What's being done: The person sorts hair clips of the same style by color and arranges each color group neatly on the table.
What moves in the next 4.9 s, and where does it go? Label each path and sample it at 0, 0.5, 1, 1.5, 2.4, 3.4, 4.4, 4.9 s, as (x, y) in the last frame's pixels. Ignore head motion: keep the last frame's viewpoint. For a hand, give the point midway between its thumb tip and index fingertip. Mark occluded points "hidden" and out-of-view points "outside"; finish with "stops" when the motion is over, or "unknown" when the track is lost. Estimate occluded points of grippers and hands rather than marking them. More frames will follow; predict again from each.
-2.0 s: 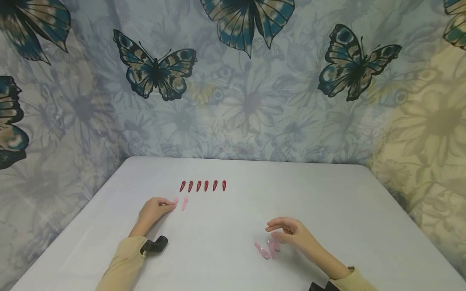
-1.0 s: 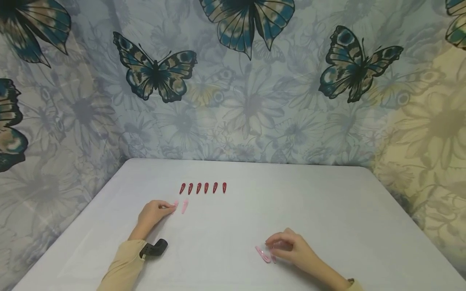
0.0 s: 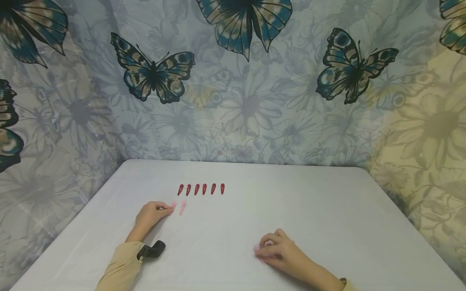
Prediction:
pink snap hair clip: (259, 253) (259, 252) (263, 259) (262, 260) (265, 246) (254, 223) (220, 207) (205, 204)
right hand: (265, 258) (264, 259) (269, 262) (269, 263) (271, 249) (260, 227) (225, 210) (210, 207)

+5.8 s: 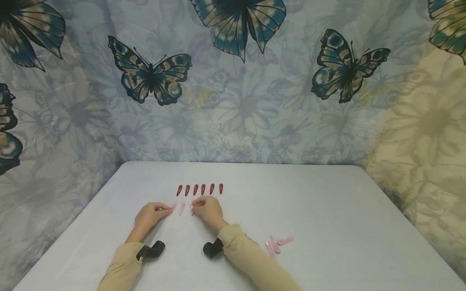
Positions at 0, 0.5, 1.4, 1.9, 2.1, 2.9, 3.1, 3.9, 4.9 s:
right hand: (198, 208) (198, 208) (196, 209) (195, 209) (196, 208) (197, 202) (198, 200) (206, 195) (256, 218)

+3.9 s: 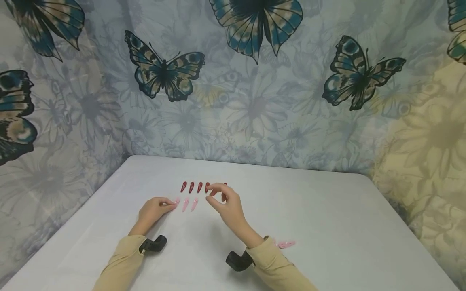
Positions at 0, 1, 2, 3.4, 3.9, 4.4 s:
right hand: (213, 194) (261, 220) (275, 245) (280, 249) (280, 246) (279, 244)

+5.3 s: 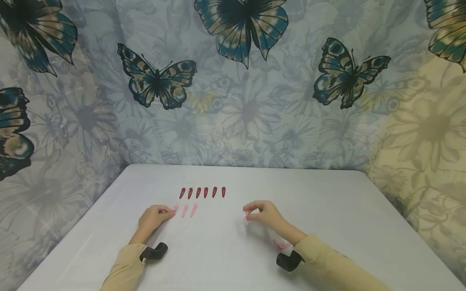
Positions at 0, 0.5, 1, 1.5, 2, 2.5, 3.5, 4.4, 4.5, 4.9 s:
pink snap hair clip: (247, 217) (225, 210) (215, 209) (207, 209) stops
right hand: (251, 214) (229, 210) (219, 208) (212, 208) (209, 210) (209, 208) (207, 208) (209, 205) (211, 205) (225, 207)

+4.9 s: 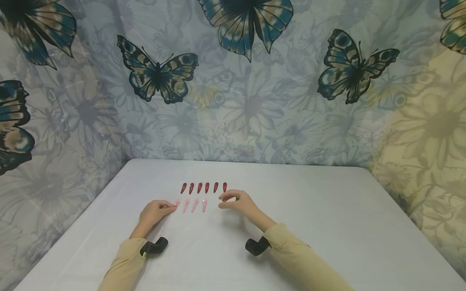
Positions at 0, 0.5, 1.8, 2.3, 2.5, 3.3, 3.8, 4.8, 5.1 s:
pink snap hair clip: (279, 244) (279, 244) (279, 244) (279, 244) (278, 243) (279, 248) (278, 248) (277, 234) (276, 233)
right hand: (226, 203) (250, 214) (281, 241) (281, 245) (281, 245) (281, 246) (280, 247) (284, 236) (282, 236)

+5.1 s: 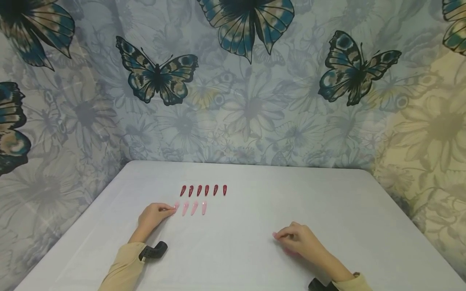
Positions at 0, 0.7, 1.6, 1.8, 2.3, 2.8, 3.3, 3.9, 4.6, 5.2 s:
pink snap hair clip: (277, 237) (278, 239) (275, 235) (272, 233) (254, 216) (237, 207) (225, 207) (217, 212) (214, 209) (213, 209)
right hand: (283, 240) (282, 237) (280, 235) (277, 231) (258, 217) (241, 208) (230, 206) (221, 212) stops

